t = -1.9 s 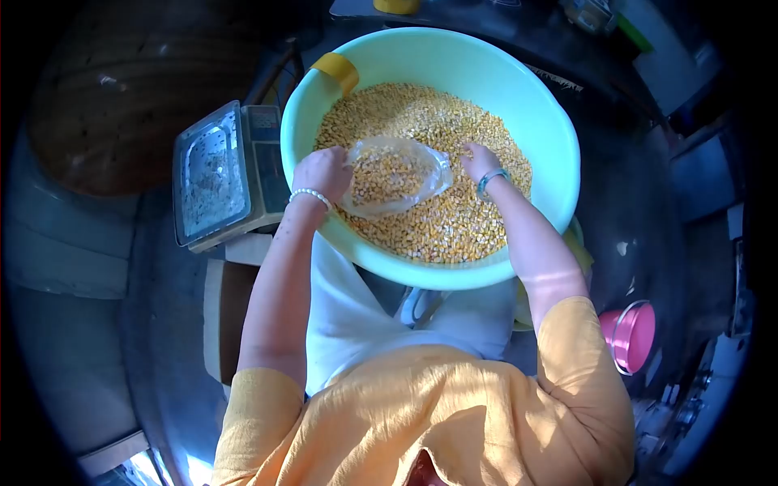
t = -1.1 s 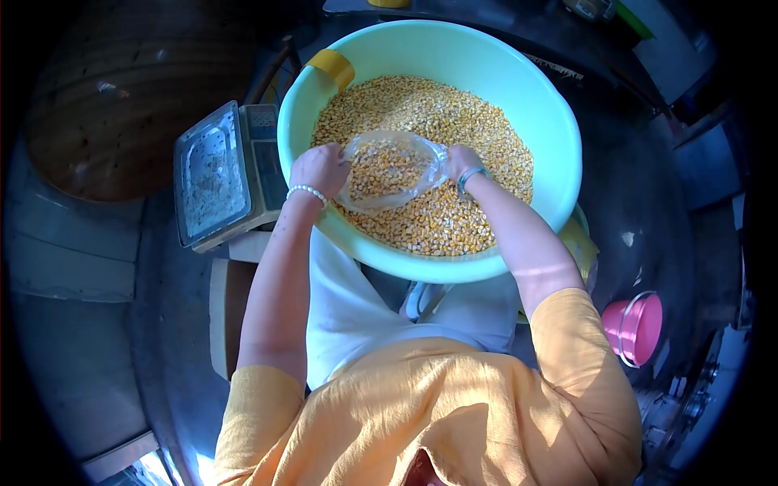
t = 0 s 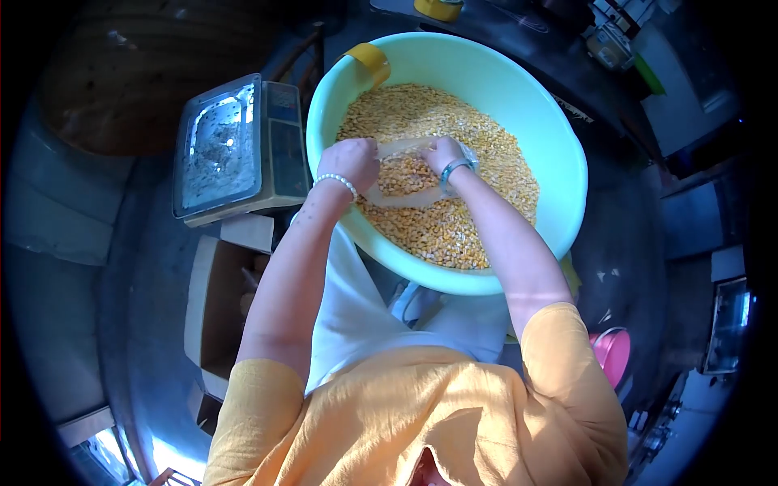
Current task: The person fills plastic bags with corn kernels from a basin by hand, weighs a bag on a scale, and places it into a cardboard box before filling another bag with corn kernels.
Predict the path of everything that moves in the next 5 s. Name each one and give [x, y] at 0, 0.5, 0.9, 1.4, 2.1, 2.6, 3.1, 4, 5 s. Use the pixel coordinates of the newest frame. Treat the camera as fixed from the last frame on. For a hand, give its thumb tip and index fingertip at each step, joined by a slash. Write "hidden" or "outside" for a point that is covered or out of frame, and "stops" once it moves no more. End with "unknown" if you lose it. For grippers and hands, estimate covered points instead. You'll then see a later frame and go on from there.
clear plastic bag of corn kernels: [406, 174] [410, 172] [422, 174] [421, 174] [421, 174] [414, 182] [404, 177] [419, 169] [419, 168]
right hand: [425, 150]/[427, 152] [442, 146]/[430, 144] [478, 165]/[482, 160] [460, 178]/[465, 181] [475, 143]/[476, 157] [380, 154]/[385, 160] [405, 156]/[392, 137] [461, 172]/[462, 163] [456, 172]/[455, 175]

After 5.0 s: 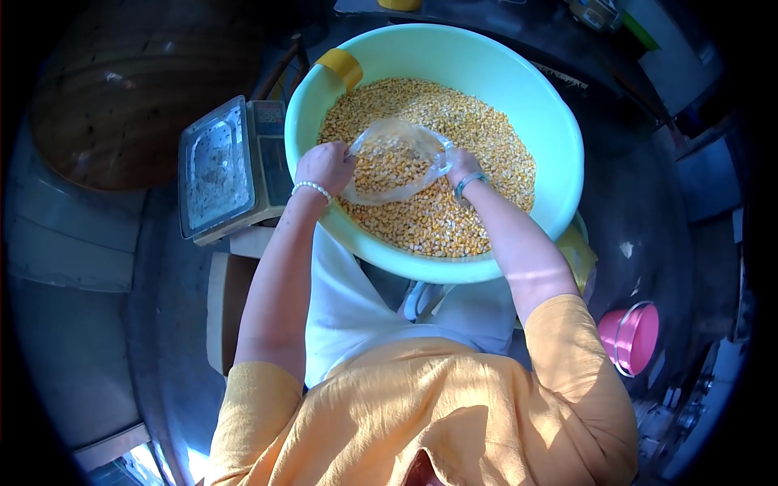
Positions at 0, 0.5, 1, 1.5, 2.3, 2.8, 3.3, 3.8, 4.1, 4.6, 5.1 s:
clear plastic bag of corn kernels: [394, 162] [390, 162] [377, 170] [388, 161] [393, 162] [393, 163] [394, 161] [381, 167] [382, 166] [391, 160] [396, 168]
right hand: [442, 159]/[444, 163] [449, 99]/[446, 113] [377, 146]/[387, 147] [438, 103]/[427, 102] [436, 159]/[445, 163] [437, 158]/[445, 162] [455, 145]/[459, 152] [376, 141]/[383, 150] [402, 140]/[410, 141] [401, 197]/[387, 197] [460, 121]/[451, 115]

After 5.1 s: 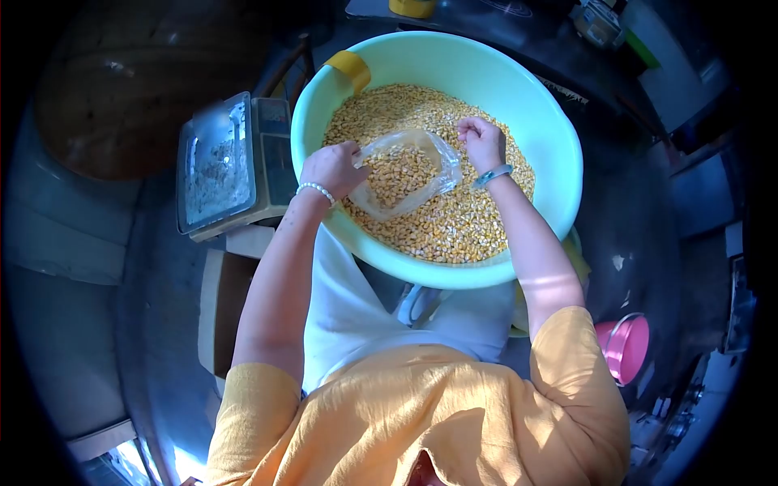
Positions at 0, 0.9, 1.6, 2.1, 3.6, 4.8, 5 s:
clear plastic bag of corn kernels: [402, 173] [400, 174] [402, 174] [389, 184] [397, 171] [398, 170] [392, 174]
right hand: [466, 130]/[457, 124] [433, 181]/[440, 178] [458, 147]/[460, 158] [364, 161]/[371, 165] [430, 170]/[435, 166] [447, 118]/[449, 131] [387, 140]/[396, 150]

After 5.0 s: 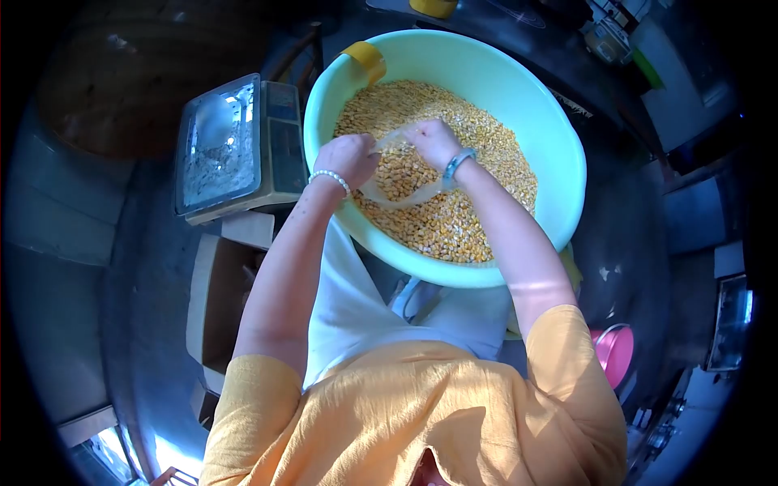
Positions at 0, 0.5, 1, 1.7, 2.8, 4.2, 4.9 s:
right hand: [404, 135]/[411, 146] [419, 147]/[418, 149] [461, 119]/[454, 122] [439, 186]/[449, 181] [466, 119]/[474, 134] [443, 177]/[448, 176] [440, 183]/[447, 181]

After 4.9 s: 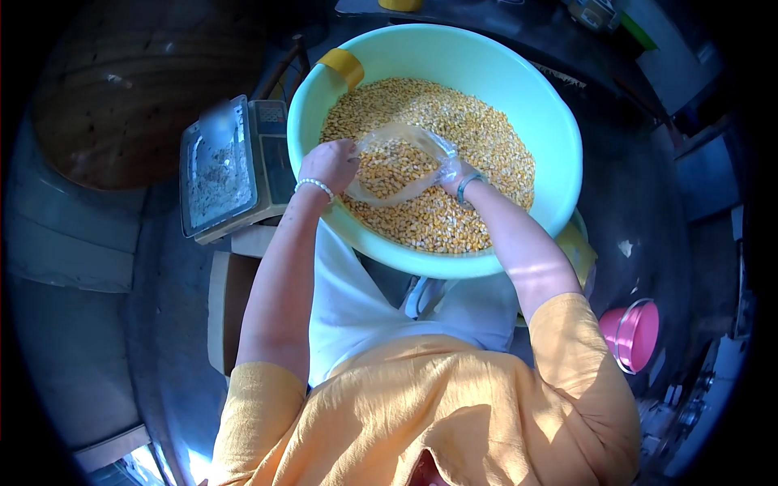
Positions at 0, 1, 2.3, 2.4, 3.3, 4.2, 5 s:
right hand: [432, 175]/[440, 173] [428, 116]/[432, 129] [467, 155]/[468, 154] [454, 171]/[455, 165] [441, 162]/[448, 163] [460, 142]/[461, 147] [375, 143]/[383, 147]

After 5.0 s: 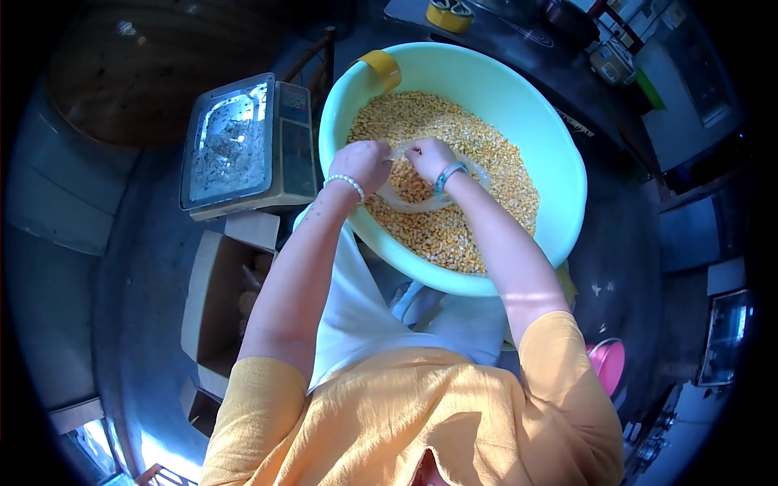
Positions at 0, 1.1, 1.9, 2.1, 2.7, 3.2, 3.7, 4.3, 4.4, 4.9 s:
clear plastic bag of corn kernels: [415, 182] [415, 177] [421, 137] [368, 105] [233, 132] [223, 142] [225, 135] stops
left hand: [385, 161]/[383, 157] [382, 162]/[379, 159] [375, 111]/[380, 111] [293, 84]/[300, 85] [190, 141]/[194, 139] [187, 162]/[172, 155] [250, 169]/[240, 155] [424, 214]/[417, 205] [421, 215]/[415, 204] [417, 225]/[411, 216]
right hand: [407, 153]/[412, 158] [454, 151]/[458, 156] [455, 94]/[463, 101] [392, 47]/[407, 53] [220, 71]/[223, 73] [216, 97]/[206, 92] [254, 103]/[233, 103] [427, 190]/[419, 188] [424, 201]/[418, 198] [421, 213]/[416, 208]

